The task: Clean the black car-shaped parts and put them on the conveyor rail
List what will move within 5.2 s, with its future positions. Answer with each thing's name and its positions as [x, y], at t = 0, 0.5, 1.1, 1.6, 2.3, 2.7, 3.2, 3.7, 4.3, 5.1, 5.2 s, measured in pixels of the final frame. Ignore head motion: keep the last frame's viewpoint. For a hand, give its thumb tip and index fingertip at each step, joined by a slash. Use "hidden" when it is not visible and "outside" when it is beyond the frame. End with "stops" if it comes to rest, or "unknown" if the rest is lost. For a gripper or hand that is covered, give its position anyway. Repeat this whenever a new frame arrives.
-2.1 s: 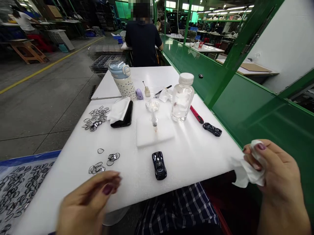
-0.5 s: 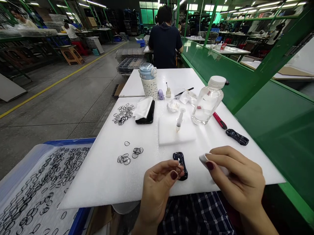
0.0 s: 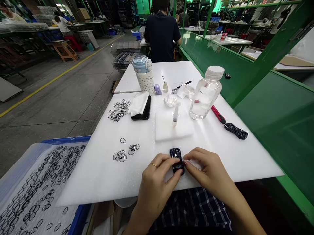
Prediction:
black toy car body: [177, 161] [177, 161] [177, 162] [175, 160] [176, 161] [271, 148] outside outside hidden hidden hidden
black toy car body: [236, 131] [236, 131] [236, 131] [236, 131] [236, 131] [236, 131] [235, 129] [174, 162] [184, 166] [184, 160] [184, 161]
white wiping tissue: [187, 161] [185, 160] [191, 158] [180, 159] [202, 134] stops
clear plastic syringe: [175, 116] [175, 116] [175, 116] [175, 116] [175, 116] [175, 116] [175, 116] [175, 116] [179, 122] [221, 147] [221, 147]
left hand: [179, 168]/[181, 160] [174, 166]/[177, 154] [180, 174]/[184, 149] [179, 171]/[181, 154] [185, 178]/[177, 146] [174, 162]/[171, 148] [174, 164]/[175, 155] [167, 175]/[172, 156] [190, 175]/[186, 156] [190, 166]/[188, 156] [190, 167]/[188, 157]
right hand: [186, 161]/[182, 164] [185, 161]/[183, 163] [195, 164]/[189, 159] [190, 163]/[184, 156] [183, 168]/[179, 160] [262, 154]/[277, 141] [238, 133]/[242, 118] [180, 137]/[179, 128] [174, 123]/[169, 129] [252, 129]/[220, 164] [252, 130]/[220, 165]

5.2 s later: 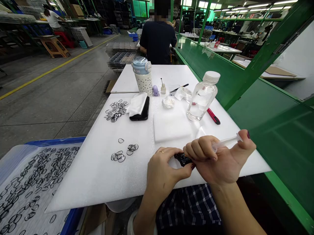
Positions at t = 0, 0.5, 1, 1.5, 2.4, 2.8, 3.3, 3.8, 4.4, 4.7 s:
white wiping tissue: [201, 133] [201, 133] [201, 133] [201, 133] [219, 140] [203, 160] [210, 160] [198, 162] [197, 157] [193, 161]
clear plastic syringe: [218, 144] [219, 148] [218, 149] [174, 115] stops
small black-rimmed window piece: [121, 140] [121, 140] [121, 140] [121, 140] [119, 142] [192, 158] [179, 165] [178, 166] [187, 166] [183, 163]
left hand: [189, 165]/[187, 156] [189, 165]/[186, 154] [189, 166]/[186, 155] [185, 175]/[185, 158] [121, 141]/[122, 141] [190, 160]/[190, 157] [179, 164]/[181, 162] [181, 166]/[180, 162] [184, 168]/[188, 163] [180, 167]/[182, 155]
right hand: [245, 128]/[218, 161] [251, 129]/[219, 162] [260, 132]/[219, 166] [196, 106]/[186, 112] [240, 124]/[237, 127] [198, 159]/[197, 166] [202, 161]/[202, 160] [204, 170]/[197, 164] [199, 160]/[194, 159] [192, 163]/[188, 161]

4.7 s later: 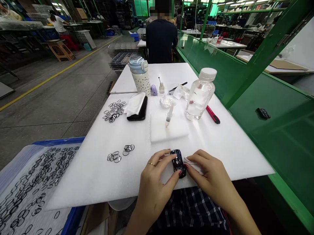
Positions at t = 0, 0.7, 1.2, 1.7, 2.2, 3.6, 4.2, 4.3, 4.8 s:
black toy car body: [178, 163] [178, 164] [179, 164] [178, 167] [177, 166] outside stops
black toy car body: [263, 114] [263, 114] [263, 114] [263, 114] [263, 114] [292, 130] [163, 178] [166, 180] [172, 175]
white wiping tissue: [189, 162] [189, 161] [197, 157] [188, 168] [207, 164] stops
left hand: [176, 168]/[177, 156] [172, 166]/[179, 156] [182, 179]/[185, 154] [180, 170]/[182, 159] [179, 171]/[182, 159] [175, 163]/[177, 154] [169, 183]/[169, 164] [172, 188]/[172, 165] [186, 178]/[179, 157]
right hand: [188, 164]/[184, 163] [186, 165]/[184, 164] [198, 161]/[193, 159] [192, 172]/[185, 165] [193, 175]/[185, 167] [279, 128]/[286, 125] [173, 132]/[175, 127] [168, 126]/[170, 120] [166, 125]/[163, 133]

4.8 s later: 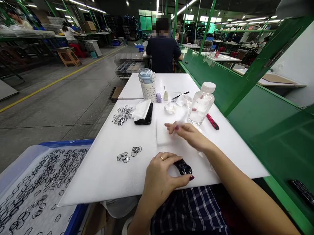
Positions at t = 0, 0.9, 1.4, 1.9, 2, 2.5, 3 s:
white wiping tissue: [207, 161] [207, 161] [207, 161] [207, 161] [207, 161] [207, 161] [206, 146]
clear plastic syringe: [179, 125] [213, 150] [213, 153] [212, 154] [212, 154] [176, 122] [175, 121]
left hand: [190, 178]/[183, 159] [188, 172]/[185, 160] [189, 171]/[185, 159] [189, 172]/[184, 159] [189, 172]/[185, 159] [185, 183]/[183, 162] [182, 179]/[183, 161]
right hand: [174, 129]/[170, 135] [238, 139]/[213, 165] [239, 141]/[212, 168] [237, 142]/[211, 168] [237, 142]/[211, 169] [186, 111]/[177, 116] [205, 126]/[204, 131]

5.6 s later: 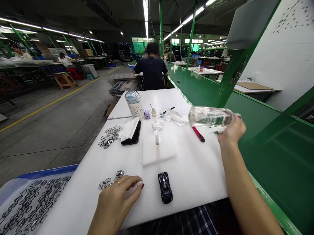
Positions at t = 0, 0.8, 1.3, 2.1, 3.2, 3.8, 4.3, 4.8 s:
white wiping tissue: [217, 131] [182, 157] [147, 183] [186, 178] [174, 184] [175, 187] [173, 189] [176, 191]
clear bottle with white cap: [214, 119] [187, 123] stops
small black-rimmed window piece: [140, 183] [152, 184] [145, 186] [150, 188] [166, 188] hidden hidden hidden
left hand: [142, 183]/[142, 182] [150, 182]/[153, 179] [147, 185]/[149, 180] [150, 186]/[152, 183] [165, 192]/[166, 178] [163, 191]/[167, 178] [167, 201]/[171, 176] [173, 201]/[168, 176]

